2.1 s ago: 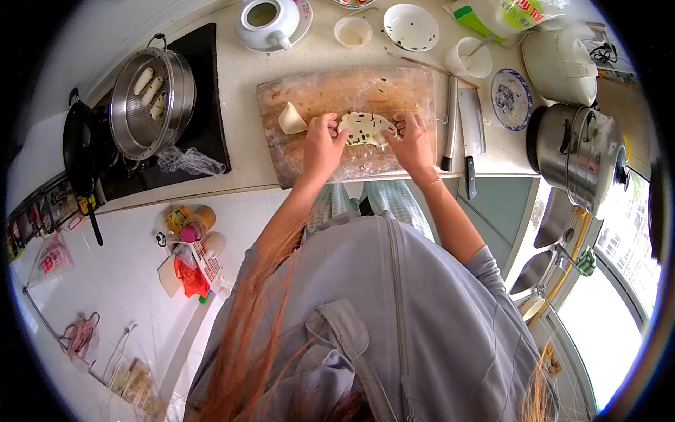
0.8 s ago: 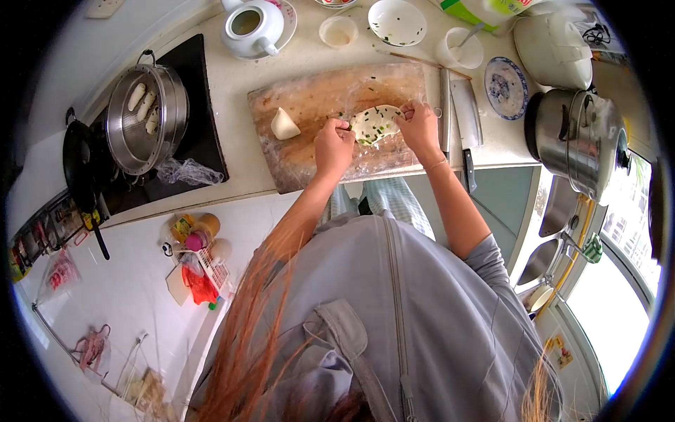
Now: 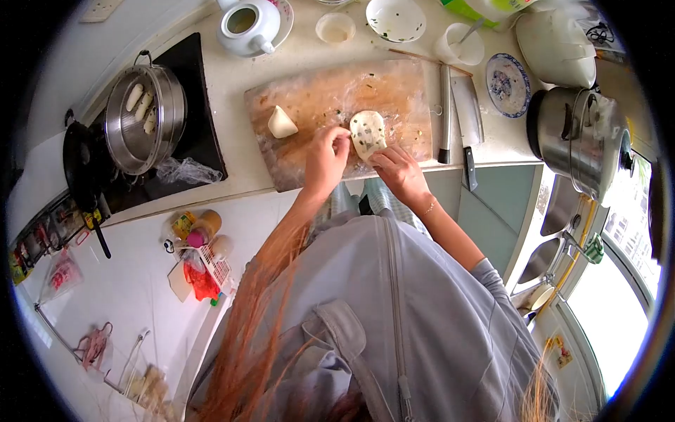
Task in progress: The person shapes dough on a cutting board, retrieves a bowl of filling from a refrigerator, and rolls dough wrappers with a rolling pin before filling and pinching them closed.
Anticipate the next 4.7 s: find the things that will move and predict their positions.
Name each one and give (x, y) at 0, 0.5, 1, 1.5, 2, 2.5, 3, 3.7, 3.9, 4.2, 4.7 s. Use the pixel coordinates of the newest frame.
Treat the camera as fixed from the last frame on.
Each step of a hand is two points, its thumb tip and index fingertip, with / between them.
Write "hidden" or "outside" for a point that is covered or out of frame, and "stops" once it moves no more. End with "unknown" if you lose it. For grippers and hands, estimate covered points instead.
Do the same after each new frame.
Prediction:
scallion-flecked dough: (368, 135) (367, 131) (367, 129) (367, 127) (368, 126) (367, 119) (371, 116) (364, 114) (364, 114) (364, 114) (372, 113)
left hand: (350, 139)/(347, 132) (370, 158)/(363, 149) (367, 162)/(366, 153) (369, 148)/(361, 142) (370, 147)/(366, 140) (366, 142)/(367, 126) (382, 134)/(364, 102) (342, 136)/(316, 108) (342, 145)/(318, 123) (332, 152)/(320, 137) (364, 125)/(362, 100)
right hand: (379, 170)/(375, 161) (381, 160)/(381, 153) (383, 158)/(381, 149) (383, 152)/(383, 141) (383, 140)/(384, 129) (383, 134)/(378, 119) (433, 103)/(433, 85) (447, 48)/(445, 48) (447, 48)/(445, 47) (457, 55)/(450, 47) (411, 108)/(393, 93)

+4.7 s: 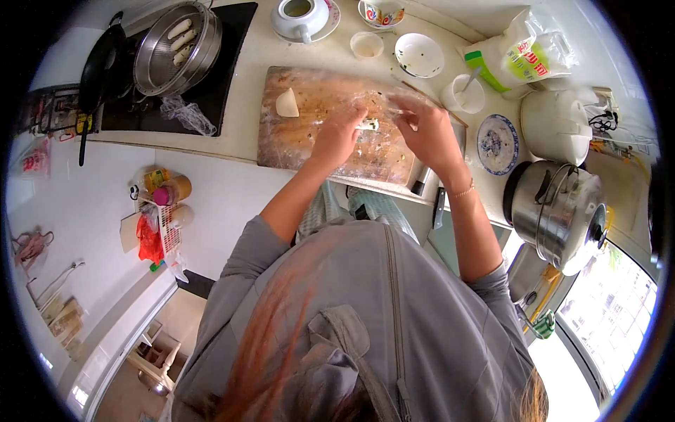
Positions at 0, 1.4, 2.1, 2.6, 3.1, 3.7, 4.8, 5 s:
scallion-flecked dough: (368, 124) (339, 102) (191, 79) (172, 81) (154, 41) (164, 41) (158, 51) (158, 51)
left hand: (358, 131)/(364, 109) (333, 93)/(344, 99) (195, 89)/(186, 74) (161, 93)/(160, 78) (152, 46)/(148, 41) (163, 48)/(157, 37) (257, 90)/(255, 82) (295, 122)/(290, 88)
right hand: (402, 118)/(392, 102) (356, 67)/(347, 76) (191, 71)/(194, 77) (188, 71)/(192, 65) (371, 143)/(365, 140) (384, 201)/(380, 197) (368, 123)/(382, 105) (415, 145)/(428, 129)

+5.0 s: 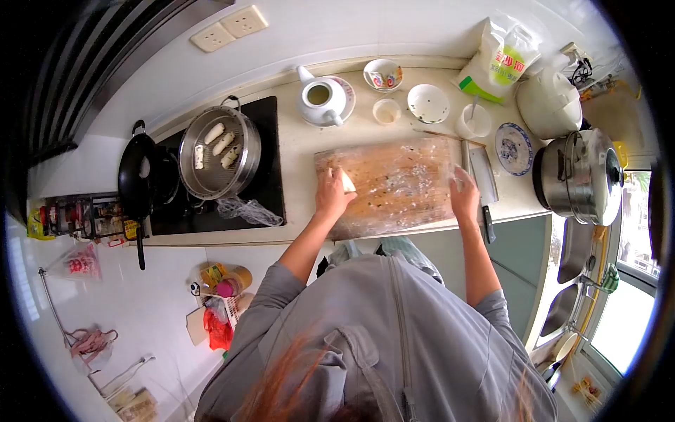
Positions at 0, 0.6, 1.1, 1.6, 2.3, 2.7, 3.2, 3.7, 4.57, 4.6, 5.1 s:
plain dough lump: (345, 181) (359, 194) (355, 191) (321, 202) (345, 192) (349, 192) (355, 192) (355, 192) (355, 192) (355, 192) hidden
black-handled cleaver: (484, 184) (483, 181) (486, 185) (366, 210) (407, 185) (418, 174) (441, 158) (474, 159) (484, 168) (481, 163) hidden
left hand: (354, 196)/(339, 168) (365, 203)/(355, 174) (361, 194)/(347, 186) (311, 201)/(320, 197) (347, 194)/(336, 186) (384, 175)/(381, 168) (429, 154)/(427, 154) (423, 176)/(422, 172) (315, 195)/(329, 177) (313, 198)/(325, 179) (236, 373)/(230, 365)
right hand: (453, 181)/(458, 164) (483, 214)/(490, 207) (488, 217)/(493, 223) (385, 229)/(395, 234) (427, 209)/(437, 204) (435, 198)/(439, 217) (456, 179)/(458, 202) (481, 190)/(487, 200) (485, 184)/(492, 177) (481, 180)/(486, 172) (206, 339)/(203, 347)

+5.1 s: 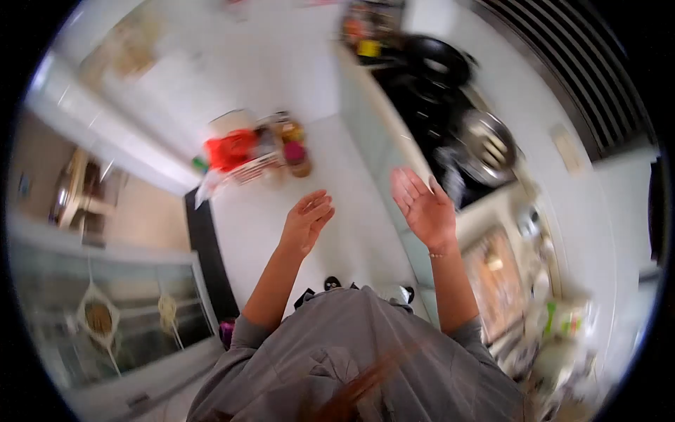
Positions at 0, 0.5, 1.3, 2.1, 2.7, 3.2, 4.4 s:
left hand: (324, 204)/(322, 191) (172, 271)/(172, 271) (176, 299)/(178, 300) (121, 242)/(122, 240) (59, 291)/(62, 288) (58, 317)/(60, 314) (68, 314)/(71, 312)
right hand: (433, 178)/(404, 168) (270, 136)/(261, 145) (105, 160)/(102, 165) (81, 180)/(79, 183) (77, 192)/(76, 195) (55, 243)/(55, 247) (67, 245)/(66, 248)

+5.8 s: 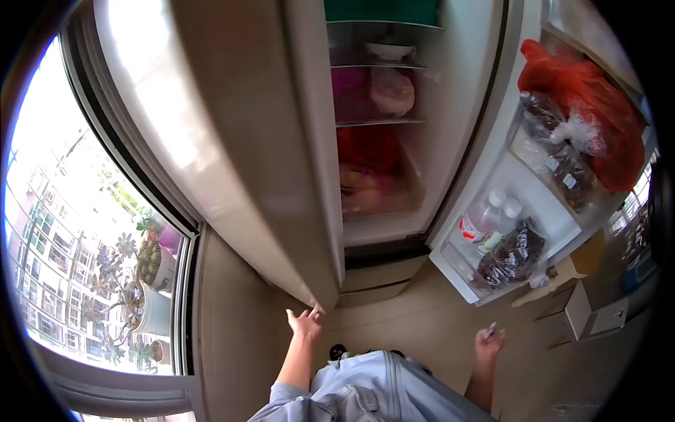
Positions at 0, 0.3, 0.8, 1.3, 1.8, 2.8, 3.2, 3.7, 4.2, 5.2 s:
right refrigerator door: (548, 169) (548, 169) (548, 169) (548, 169) (548, 169) (443, 111) (344, 151) hidden hidden hidden
left refrigerator door: (253, 148) (159, 182) (110, 189) (107, 202) (114, 181) (275, 260) hidden hidden hidden hidden
white bowl of filling: hidden hidden (226, 68) (240, 64) (247, 135) (485, 418) (485, 399) (478, 377) (482, 374) (492, 392)
metal spoon: hidden hidden hidden hidden (274, 90) (519, 395) (511, 393) (500, 387) (488, 397) (506, 407)
clear plastic wrap: hidden hidden (231, 59) (237, 55) (240, 130) (482, 414) (481, 399) (475, 380) (479, 380) (504, 375)
left hand: (285, 309)/(307, 307) (231, 320)/(236, 314) (186, 320)/(189, 314) (189, 328)/(190, 322) (179, 325)/(180, 319) (513, 224)/(515, 210) (427, 223)/(430, 200) (473, 347)/(486, 348) (486, 352)/(483, 362) (506, 366)/(512, 382)
right hand: (504, 327)/(495, 324) (411, 300)/(403, 305) (291, 121)/(285, 130) (262, 49)/(261, 53) (297, 125)/(296, 138) outside (475, 418)/(480, 410) (465, 399)/(470, 394) (463, 397)/(468, 391) (455, 388)/(456, 397)

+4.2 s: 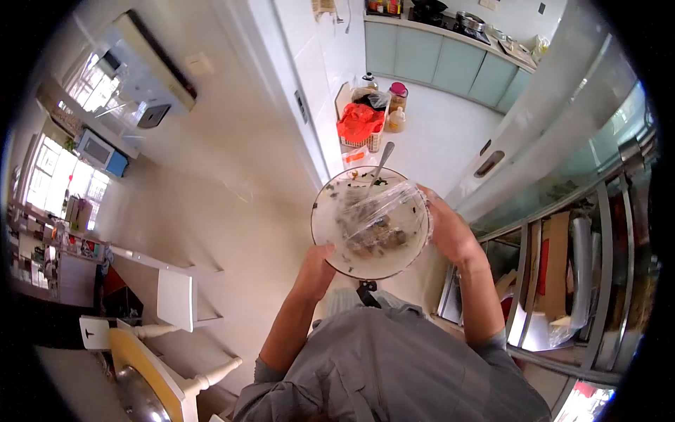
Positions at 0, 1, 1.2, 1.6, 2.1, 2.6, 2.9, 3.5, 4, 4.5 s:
white bowl of filling: (370, 223) (363, 177) (425, 134) (468, 90) (481, 39) (509, 27) (518, 36) (501, 41) stops
metal spoon: (379, 169) (354, 131) (425, 91) (479, 85) (514, 55) (526, 41) (521, 41) (512, 39) stops
clear plastic wrap: (374, 216) (319, 192) (370, 132) (400, 69) (434, 21) (479, 17) (501, 33) (499, 49) (500, 57) (503, 55)
left hand: (330, 259)/(340, 245) (308, 203)/(315, 171) (320, 140)/(328, 118) (364, 78)/(362, 71) (406, 19)/(407, 19) (467, 14)/(469, 18) (501, 31)/(505, 38) (492, 41)/(493, 46) (490, 52)/(489, 53) (495, 53)/(492, 54)
right hand: (426, 202)/(406, 209) (459, 230)/(464, 208) (537, 151)/(530, 138) (545, 96)/(540, 90) (539, 51)/(533, 48) (546, 42)/(539, 39) (531, 37)/(524, 36) (513, 38)/(510, 40) stops

